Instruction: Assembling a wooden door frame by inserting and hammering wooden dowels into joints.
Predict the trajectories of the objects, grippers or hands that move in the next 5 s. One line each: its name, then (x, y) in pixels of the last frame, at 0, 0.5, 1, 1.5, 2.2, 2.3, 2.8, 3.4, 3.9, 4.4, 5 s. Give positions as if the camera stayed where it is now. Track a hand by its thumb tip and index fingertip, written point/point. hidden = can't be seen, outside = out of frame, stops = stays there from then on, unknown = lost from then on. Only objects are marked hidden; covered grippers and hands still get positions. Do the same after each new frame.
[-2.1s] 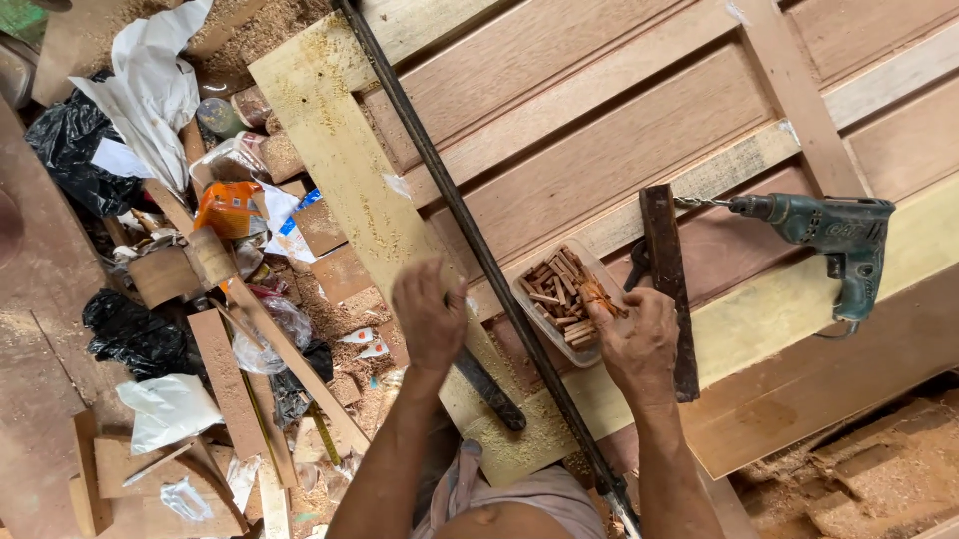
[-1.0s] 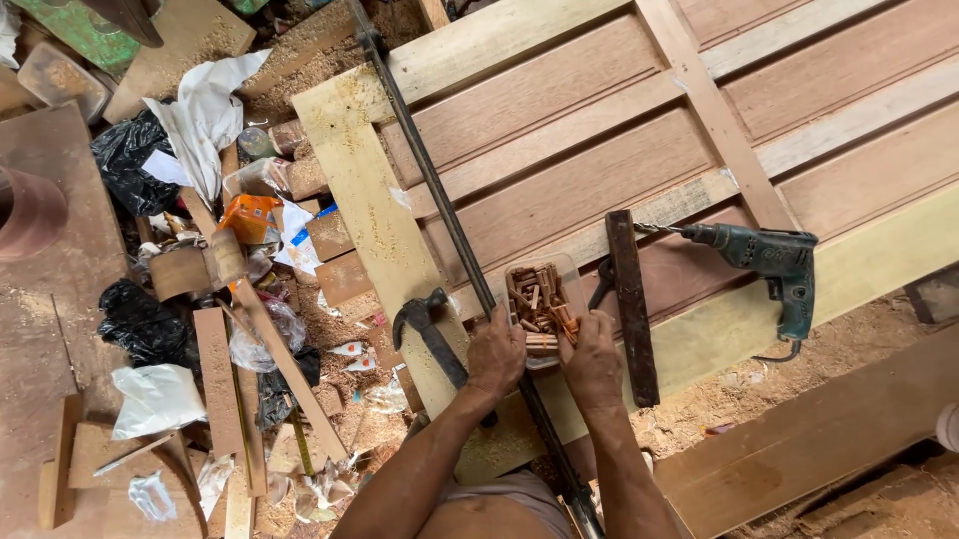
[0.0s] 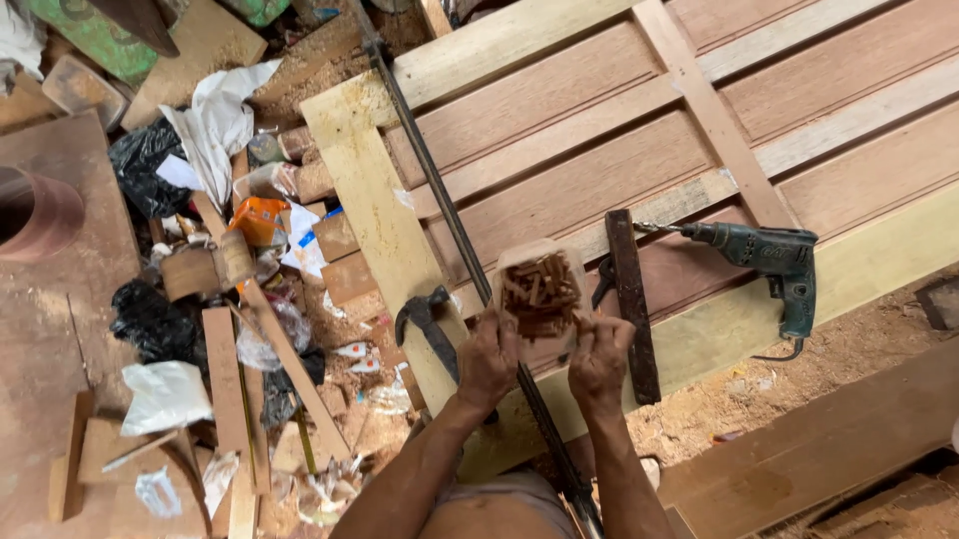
small wooden dowel: hidden hidden hidden hidden hidden hidden hidden hidden (561, 298) (470, 329) (383, 323)
left hand: (511, 326)/(504, 302) (513, 323)/(501, 293) (514, 326)/(503, 299) (507, 330)/(499, 302) (518, 330)/(510, 312) (516, 327)/(502, 300) (529, 331)/(503, 304) (515, 320)/(508, 302) (501, 317)/(491, 292) (460, 332)/(464, 322) (384, 327)/(387, 322)
right hand: (584, 318)/(583, 332) (584, 324)/(582, 334) (584, 335)/(580, 331) (582, 333)/(578, 334) (584, 329)/(583, 327) (586, 327)/(582, 328) (583, 324)/(589, 322) (563, 313)/(572, 300) (559, 309)/(559, 305) (484, 349)/(484, 339) (466, 391)/(469, 371)

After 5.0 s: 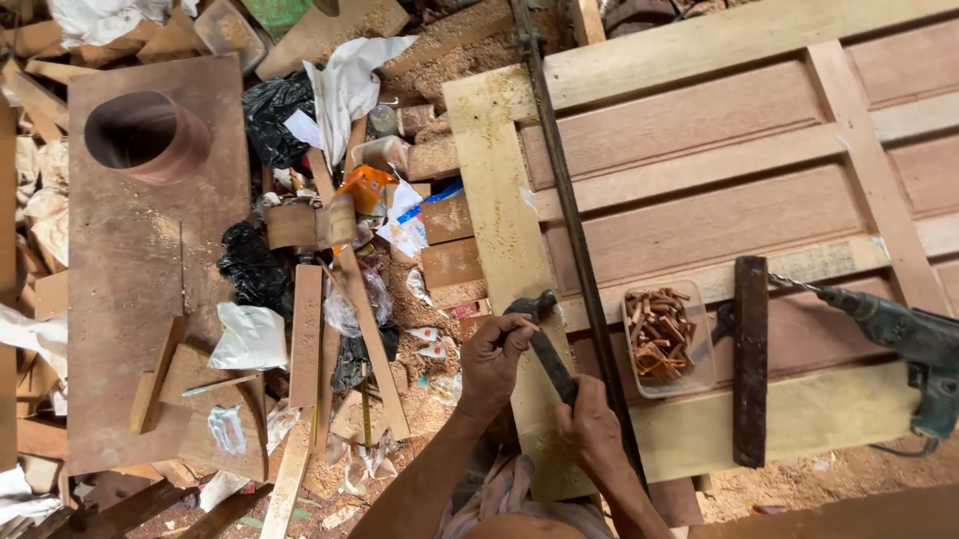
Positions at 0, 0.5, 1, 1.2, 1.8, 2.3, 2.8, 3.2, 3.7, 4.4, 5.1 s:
black claw hammer: (545, 349) (548, 310) (551, 312) (549, 313) (548, 308) (516, 161) (488, 102) (481, 109) (497, 92) (474, 94) (509, 57)
small wooden dowel: (527, 325) (476, 263) (468, 116) (473, 115) (473, 110) (472, 112) (471, 115) stops
left hand: (529, 330)/(531, 325) (467, 259)/(473, 265) (468, 115)/(469, 114) (473, 106)/(475, 106) (479, 104)/(474, 107) (475, 108)/(470, 109) (474, 109)/(473, 109) (473, 109)/(471, 111) (467, 130)/(442, 127) (477, 142)/(477, 137) (481, 140)/(481, 133)
right hand: (567, 407)/(572, 387) (548, 356)/(546, 352) (550, 356)/(559, 343) (547, 358)/(555, 338) (549, 353)/(552, 339) (525, 194)/(531, 165) (499, 133)/(495, 107) (487, 141)/(483, 116) (502, 120)/(512, 83) (476, 125)/(474, 93) (509, 124)/(512, 79)

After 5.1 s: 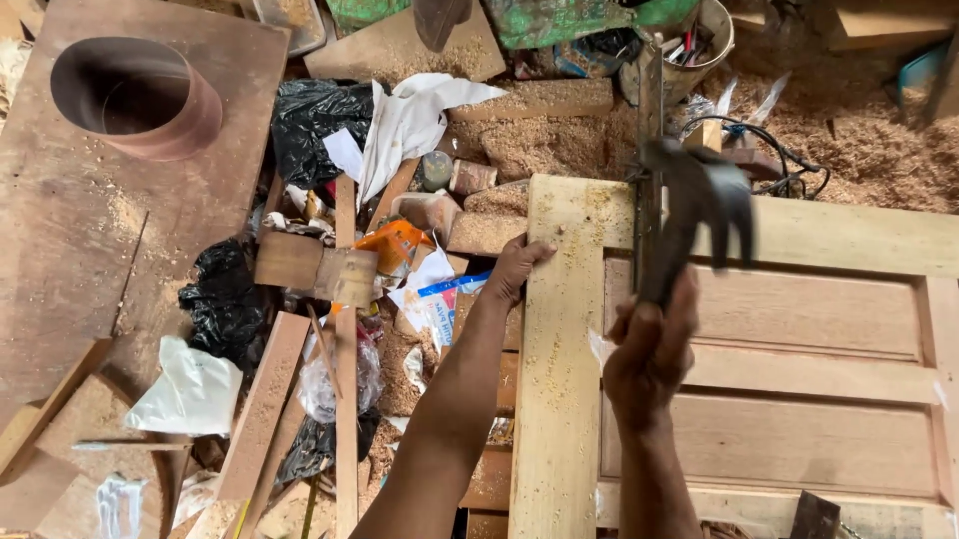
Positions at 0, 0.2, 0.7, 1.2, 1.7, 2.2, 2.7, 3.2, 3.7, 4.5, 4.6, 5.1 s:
black claw hammer: (679, 232) (615, 253) (635, 242) (599, 240) (606, 267) outside outside outside outside outside outside outside
left hand: (552, 247)/(550, 232) (551, 250)/(547, 235) (550, 247)/(547, 231) (550, 245)/(548, 230) (549, 242)/(538, 223) (561, 266)/(536, 246) (532, 333)/(525, 322) (547, 329)/(539, 321) (547, 328)/(538, 321) outside outside outside
right hand: (653, 315)/(686, 272) (600, 311)/(600, 284) (612, 310)/(639, 274) (588, 298)/(591, 280) (602, 313)/(607, 285) outside outside outside/(753, 538) outside outside outside outside

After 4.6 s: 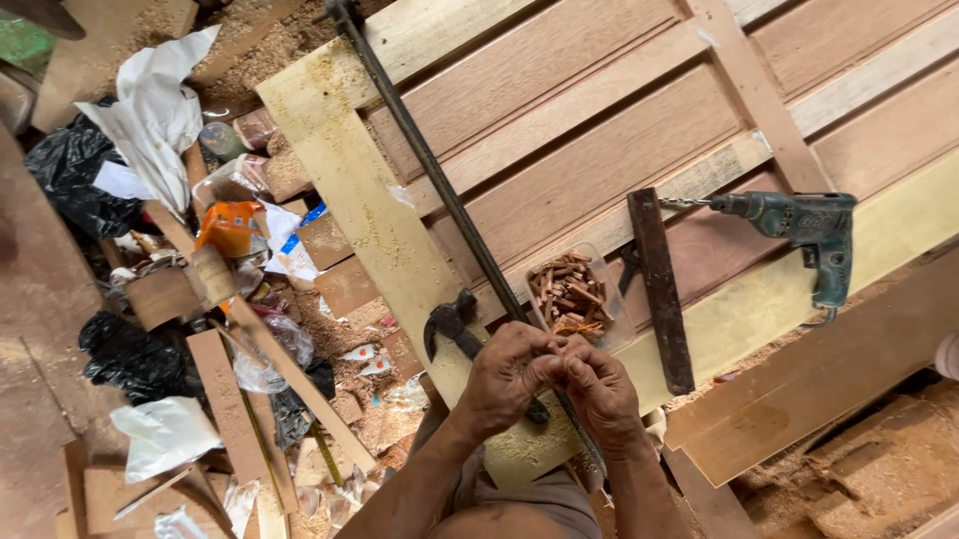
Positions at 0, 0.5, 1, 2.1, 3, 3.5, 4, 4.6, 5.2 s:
black claw hammer: (465, 338) (480, 358) (478, 345) (479, 335) (331, 83) (330, 87) (367, 165) (313, 26) (344, 8)
small wooden dowel: (557, 347) (463, 319) (361, 256) (319, 84) (327, 88) hidden hidden (325, 97) (325, 97)
left hand: (559, 360)/(563, 348) (452, 315)/(462, 322) (355, 251)/(360, 250) (322, 78)/(318, 83) (323, 85)/(321, 94) (323, 94)/(315, 102) (311, 86)/(300, 90) (333, 147)/(299, 149) (331, 147)/(296, 151)
right hand: (572, 362)/(560, 370) (491, 387)/(495, 358) (489, 376)/(493, 353) (492, 367)/(500, 345) (356, 126)/(338, 88) (353, 139)/(348, 95) (467, 238)/(471, 204) (333, 107)/(316, 50) (327, 101)/(332, 35)

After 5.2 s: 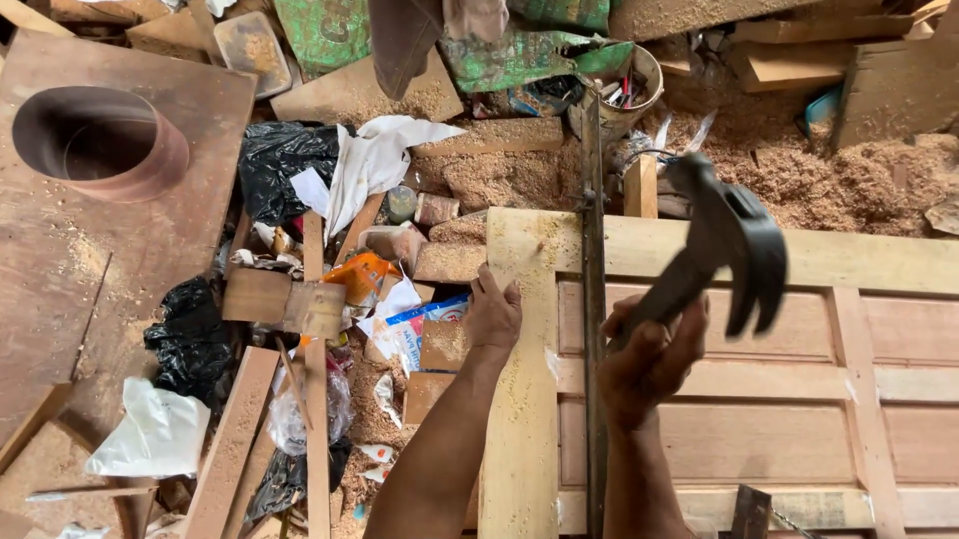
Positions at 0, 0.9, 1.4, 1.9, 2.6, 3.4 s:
black claw hammer: (694, 266) (555, 249) (559, 252) (560, 259) (550, 399) (550, 399)
left hand: (515, 282)/(481, 264) (514, 279)/(481, 262) (516, 280)/(482, 261) (518, 277)/(483, 260) (497, 271)/(485, 265) outside
right hand: (648, 324)/(688, 288) (561, 288)/(565, 253) (565, 290)/(570, 256) (560, 296)/(567, 268) outside outside

